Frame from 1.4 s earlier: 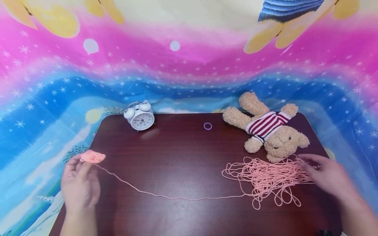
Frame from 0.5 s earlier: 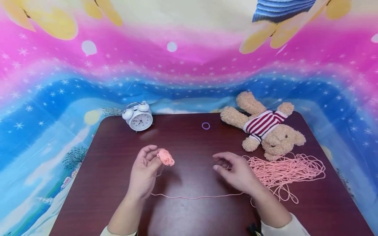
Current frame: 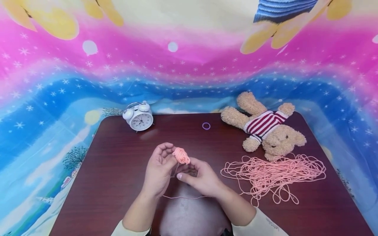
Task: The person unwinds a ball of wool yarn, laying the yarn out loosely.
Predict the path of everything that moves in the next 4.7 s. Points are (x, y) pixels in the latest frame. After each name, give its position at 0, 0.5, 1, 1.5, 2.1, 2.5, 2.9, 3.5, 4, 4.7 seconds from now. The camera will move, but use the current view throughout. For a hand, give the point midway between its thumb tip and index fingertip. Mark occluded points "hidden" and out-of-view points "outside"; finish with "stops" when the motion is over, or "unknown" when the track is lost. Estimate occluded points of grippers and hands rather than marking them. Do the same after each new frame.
pink wool yarn ball: (181, 156) (178, 156) (173, 156) (157, 158) (130, 157) (110, 159) (80, 162) (54, 169) (109, 156) (157, 154)
left hand: (173, 151) (169, 152) (164, 152) (149, 155) (120, 155) (100, 157) (69, 162) unknown
right hand: (176, 172) (172, 175) (174, 174) (219, 164) (283, 154) (314, 150) (341, 152) (332, 153) (290, 159) (239, 152)

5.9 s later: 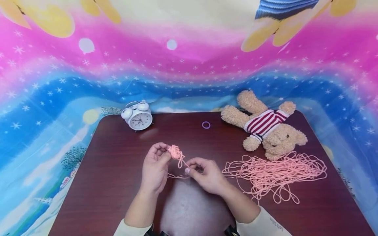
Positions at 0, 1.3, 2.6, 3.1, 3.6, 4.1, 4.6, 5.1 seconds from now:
pink wool yarn ball: (175, 153) (132, 154) (66, 164) (60, 166) (104, 159) (135, 155) (160, 155) (178, 154)
left hand: (167, 149) (122, 152) unknown
right hand: (183, 169) (262, 156) (342, 155) (323, 154) (285, 158) (251, 158) (221, 155) (187, 162)

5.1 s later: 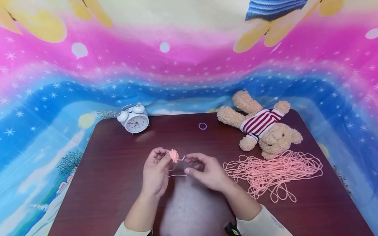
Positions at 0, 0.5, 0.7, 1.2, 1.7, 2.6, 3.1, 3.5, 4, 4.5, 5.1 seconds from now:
pink wool yarn ball: (174, 155) (174, 155) (171, 155) (158, 155) (145, 156) (124, 157) (107, 161) (99, 163) (67, 165) (68, 164) (104, 155)
left hand: (165, 152) (165, 153) (161, 153) (149, 154) (134, 155) (113, 157) (94, 161) (84, 163) (55, 170) (58, 168) (92, 155)
right hand: (183, 164) (177, 169) (182, 167) (202, 158) (231, 149) (280, 147) (318, 143) (332, 143) (348, 148) (315, 151) (254, 141)

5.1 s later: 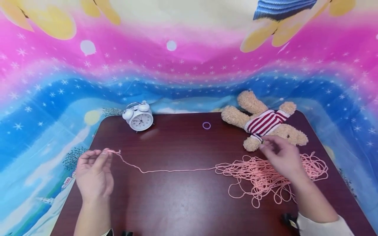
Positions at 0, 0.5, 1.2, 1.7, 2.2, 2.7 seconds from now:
pink wool yarn ball: (110, 151) (138, 151) (166, 156) (160, 157) (158, 157) (192, 155)
left hand: (98, 151) (127, 148) (153, 149) (147, 150) (145, 154) (175, 152)
right hand: (258, 142) (213, 148) (166, 161) (167, 162) (199, 149) (237, 146)

